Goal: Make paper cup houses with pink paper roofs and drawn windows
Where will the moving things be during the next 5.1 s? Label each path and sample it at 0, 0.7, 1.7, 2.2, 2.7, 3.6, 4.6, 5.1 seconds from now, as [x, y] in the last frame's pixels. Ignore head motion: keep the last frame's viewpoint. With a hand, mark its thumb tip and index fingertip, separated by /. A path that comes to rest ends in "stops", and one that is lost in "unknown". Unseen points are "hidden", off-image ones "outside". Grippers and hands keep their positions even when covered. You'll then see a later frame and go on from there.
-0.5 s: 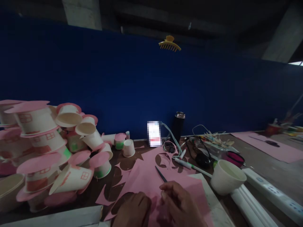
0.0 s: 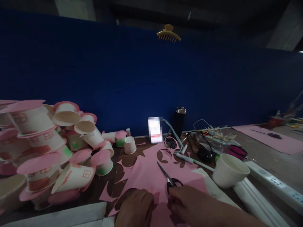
pink paper circle roof: [156, 207] [155, 200] [152, 199] [151, 199] [149, 198] [151, 197] [150, 195] [149, 198]
white glue stick: [185, 158] [182, 157] [164, 167] [160, 190] [153, 197] [150, 209] [152, 198] [150, 198]
left hand: [149, 201]/[151, 207] [151, 200]/[151, 207] [151, 203]/[154, 201] [148, 192]/[154, 194] stops
right hand: [178, 206]/[173, 210] [189, 160]/[187, 159] [170, 164]/[167, 163] [163, 185]/[160, 186] [156, 197]/[151, 194] [153, 213]/[146, 211] [157, 198]/[152, 194] [151, 203]/[146, 199]

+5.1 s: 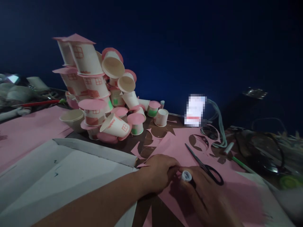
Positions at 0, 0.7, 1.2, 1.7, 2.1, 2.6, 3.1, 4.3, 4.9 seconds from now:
white glue stick: [186, 178] [186, 176] [202, 184] [186, 175] [201, 186] [186, 175] [188, 179] [199, 184] [200, 183]
right hand: [184, 182]/[178, 175] [186, 178]/[181, 173] [202, 182]/[196, 174] [184, 180]/[180, 175] [200, 183]/[195, 176] [185, 180]/[182, 176] [193, 181]/[189, 174] [197, 183]/[193, 176] [201, 181]/[196, 176]

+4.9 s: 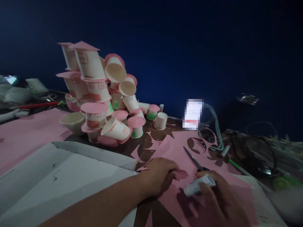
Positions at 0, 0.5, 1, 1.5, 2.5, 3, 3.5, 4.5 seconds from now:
pink paper circle roof: [180, 177] [183, 176] [181, 178] [181, 178] [182, 178] [182, 179] [187, 175] [199, 174]
white glue stick: [199, 185] [191, 181] [188, 192] [190, 181] [196, 192] [238, 161] [232, 170] [232, 173]
left hand: [178, 173]/[181, 177] [182, 174]/[184, 181] [184, 176]/[184, 181] [183, 176]/[186, 182] [182, 176]/[184, 180] [178, 176]/[182, 177] [184, 173]/[191, 172] [179, 171]/[183, 153]
right hand: [200, 183]/[195, 178] [195, 182]/[191, 182] [191, 186]/[192, 192] [192, 182]/[191, 186] [200, 181]/[195, 188] [237, 160]/[240, 163] [237, 163]/[230, 158] [206, 179]/[213, 191]

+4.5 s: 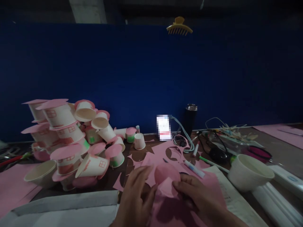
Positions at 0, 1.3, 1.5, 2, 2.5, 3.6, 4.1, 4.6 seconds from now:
left hand: [152, 185]/[152, 167] [159, 182]/[154, 190] [159, 183]/[155, 191] [161, 186]/[157, 192] [160, 187]/[156, 193] [165, 186]/[163, 195] stops
right hand: [173, 183]/[181, 191] [168, 187]/[168, 186] [167, 186]/[170, 189] [167, 186]/[169, 186] [167, 185]/[169, 187] [167, 184]/[165, 182] [167, 183]/[167, 182] [164, 187]/[167, 188]

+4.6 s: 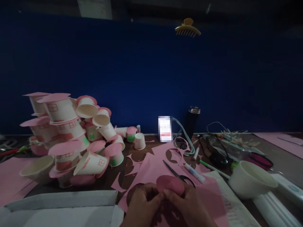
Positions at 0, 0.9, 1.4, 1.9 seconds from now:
pink paper circle roof: [170, 186] [170, 201] [166, 197] [166, 192]
left hand: [166, 191]/[162, 199] [155, 215]/[158, 199] [152, 195]/[156, 189] [150, 189]/[155, 187]
right hand: [165, 189]/[167, 191] [174, 181]/[169, 180] unknown

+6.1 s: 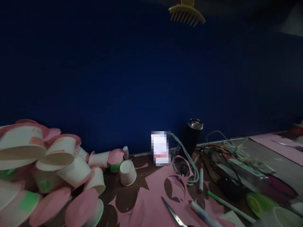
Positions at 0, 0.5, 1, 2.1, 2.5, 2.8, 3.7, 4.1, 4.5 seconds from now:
white glue stick: [205, 216] [205, 216] hidden hidden hidden hidden [196, 189] [190, 207] outside
small white paper cup: [127, 173] [127, 173] [127, 173] outside outside outside outside outside outside

